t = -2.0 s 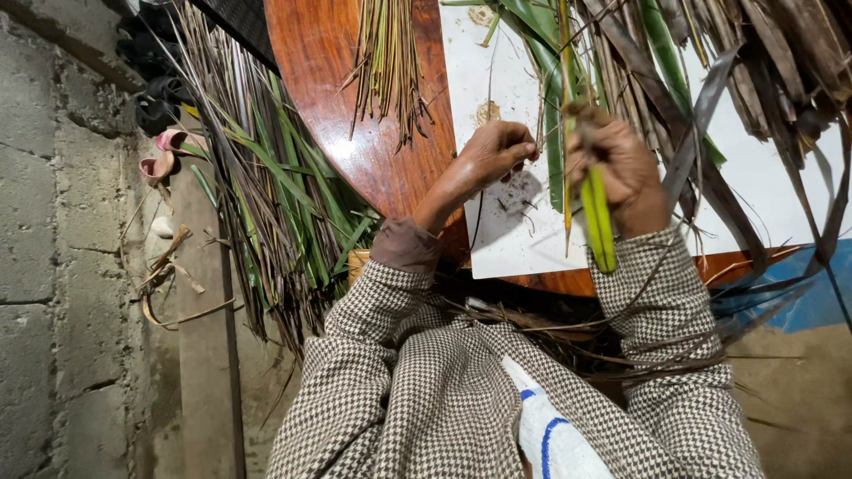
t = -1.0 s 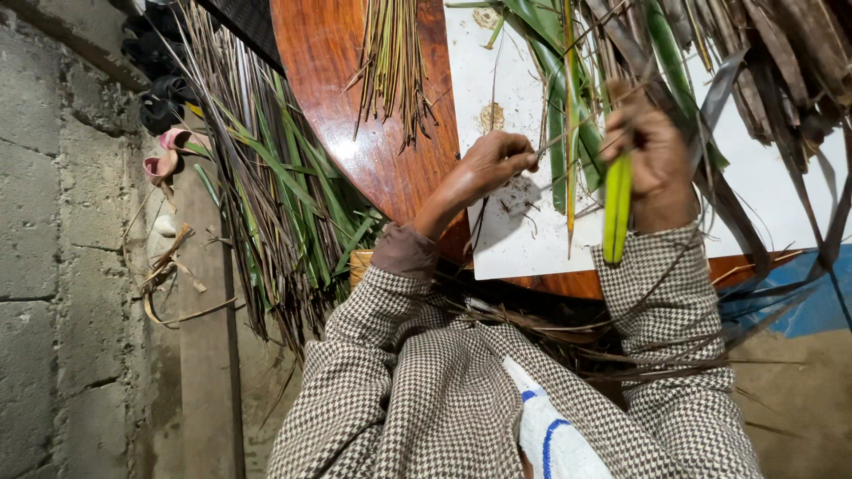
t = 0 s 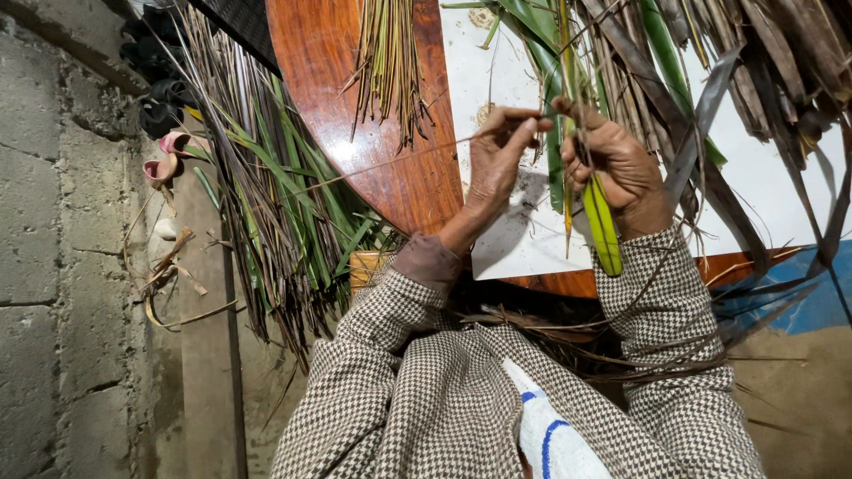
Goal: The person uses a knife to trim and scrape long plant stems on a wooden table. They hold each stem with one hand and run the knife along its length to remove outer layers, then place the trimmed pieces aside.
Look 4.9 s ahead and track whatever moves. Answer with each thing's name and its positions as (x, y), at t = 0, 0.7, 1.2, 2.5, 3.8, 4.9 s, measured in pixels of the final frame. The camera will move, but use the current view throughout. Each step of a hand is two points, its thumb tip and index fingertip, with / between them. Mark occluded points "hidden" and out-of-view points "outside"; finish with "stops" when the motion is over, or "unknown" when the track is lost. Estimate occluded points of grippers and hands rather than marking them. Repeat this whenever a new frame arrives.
knife with yellow-green handle: (591, 177) (622, 157) (588, 171) (589, 167) (563, 189) (599, 163)
thin brown palm midrib: (486, 133) (525, 113) (524, 124) (515, 174) (521, 154) (495, 189)
left hand: (535, 118)/(538, 114) (494, 123)/(496, 121) (515, 137)/(520, 136) (509, 182)/(517, 187) (521, 156)/(529, 166) (499, 187)/(507, 198)
right hand: (579, 134)/(556, 105) (626, 113)/(617, 84) (580, 133)/(569, 104) (581, 126)/(586, 118) (546, 156)/(540, 136) (588, 125)/(589, 113)

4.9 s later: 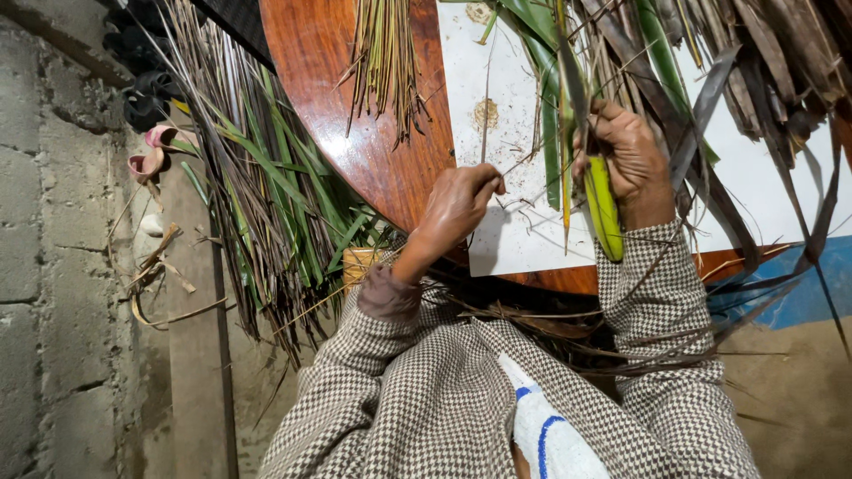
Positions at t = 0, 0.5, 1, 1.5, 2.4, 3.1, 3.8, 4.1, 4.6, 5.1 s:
knife with yellow-green handle: (594, 158) (564, 178) (587, 159) (574, 166) (561, 174) (598, 162) (566, 180) (573, 175) (586, 160) (575, 178)
thin brown palm midrib: (490, 184) (506, 160) (489, 181) (461, 180) (439, 186) (430, 190) (414, 206) (410, 206) (395, 177) (379, 111)
left hand: (494, 182)/(503, 192) (522, 156)/(523, 162) (503, 177)/(507, 186) (486, 167)/(489, 171) (510, 121)/(518, 132) (502, 136)/(506, 143) (510, 136)/(508, 146) (495, 138)/(495, 145) (483, 132)/(491, 128) (476, 108)/(494, 108)
right hand: (583, 120)/(584, 107) (544, 142)/(547, 137) (576, 122)/(580, 115) (566, 128)/(572, 122) (540, 147)/(571, 91) (591, 117)/(594, 80) (551, 141)/(550, 113) (556, 137)/(562, 92) (582, 119)/(590, 99) (556, 144)/(548, 123)

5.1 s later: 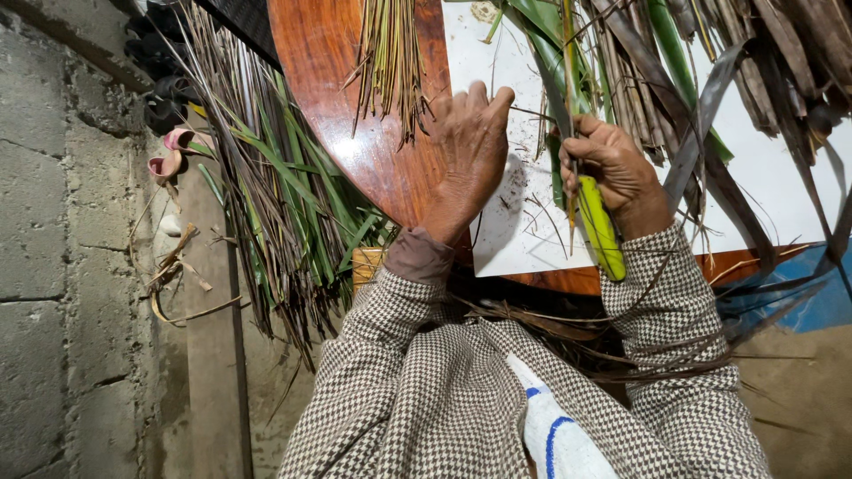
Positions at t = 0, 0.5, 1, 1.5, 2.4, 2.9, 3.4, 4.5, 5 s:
knife with yellow-green handle: (583, 178) (575, 184) (594, 180) (591, 175) (585, 172) (590, 164) (639, 132) (619, 99) (649, 101)
thin brown palm midrib: (386, 113) (458, 44) (491, 38) (428, 32) (425, 35) stops
narrow green leaf strip: hidden hidden hidden hidden hidden (607, 93) (625, 213) (609, 197) (609, 197)
bunch of green palm leaves: (547, 43) (547, 43) (547, 43) (547, 43) (547, 43) (547, 43) (547, 43) (533, 51) (532, 57)
dried brown palm leaf: hidden hidden hidden hidden hidden hidden hidden (608, 6) (615, 26)
left hand: (482, 109)/(500, 108) (551, 106)/(540, 96) (505, 85)/(510, 79) (459, 54)/(467, 43) (458, 56)/(452, 25) (575, 138)/(572, 95) (620, 239)/(651, 221) (567, 130)/(563, 121) (577, 149)/(572, 141)
right hand: (563, 144)/(556, 122) (552, 153)/(540, 139) (581, 129)/(559, 120) (579, 136)/(563, 119) (574, 136)/(566, 121) (590, 125)/(581, 110) (633, 85)/(625, 75) (587, 71)/(600, 68) (630, 59)/(614, 66)

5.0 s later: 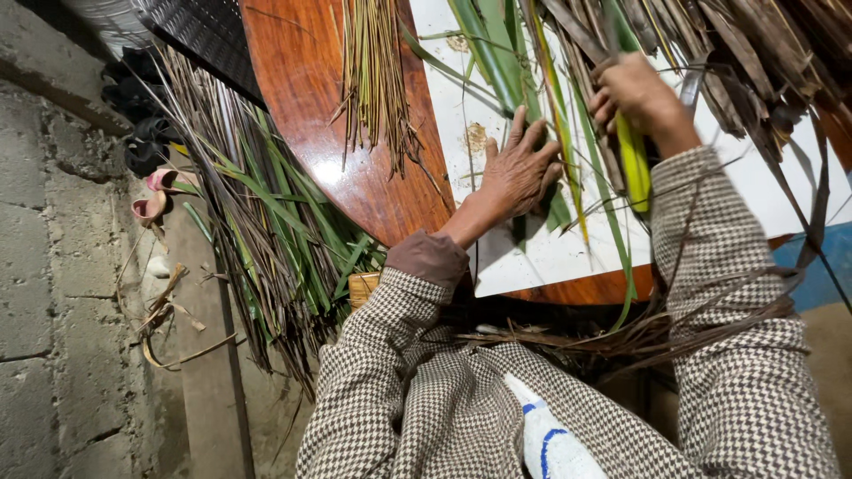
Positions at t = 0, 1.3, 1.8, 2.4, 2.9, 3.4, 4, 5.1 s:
knife with yellow-green handle: (626, 113) (622, 107) (593, 118) (622, 119) (602, 137) (567, 158) (545, 167) (563, 224)
bunch of green palm leaves: (510, 80) (527, 76) (515, 68) stops
dried brown palm leaf: (586, 47) (578, 67) (554, 78) (605, 70) (582, 68) (553, 70) (532, 78) (517, 81)
left hand: (562, 163)/(556, 156) (571, 135)/(556, 129) (557, 129)/(549, 112) (544, 117)/(546, 98) (549, 145)/(549, 116) (535, 136)/(524, 93) (525, 151)/(514, 135) (497, 133)/(499, 133)
right hand: (603, 76)/(589, 83) (583, 82)/(592, 73) (559, 93)/(566, 91) (601, 77)/(612, 73) (572, 103)/(592, 85) (541, 123)/(534, 110) (525, 125)/(522, 123) (535, 182)/(521, 145)

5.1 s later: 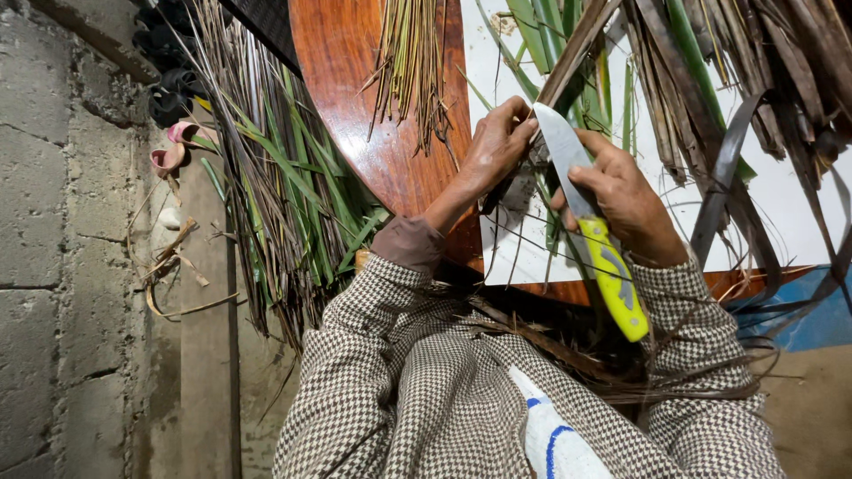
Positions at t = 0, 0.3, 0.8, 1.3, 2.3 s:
knife with yellow-green handle: (591, 220) (601, 224) (603, 226) (589, 198) (554, 152)
dried brown palm leaf: (564, 69) (565, 71) (567, 74) (586, 73) (568, 66)
left hand: (535, 121)/(536, 121) (535, 128)/(533, 127) (532, 139)/(531, 134) (542, 162)/(542, 153) (595, 332)/(619, 335)
right hand: (570, 174)/(560, 134) (578, 177)/(567, 136) (572, 181)/(558, 145) (561, 149)/(556, 120) (548, 97)/(564, 69)

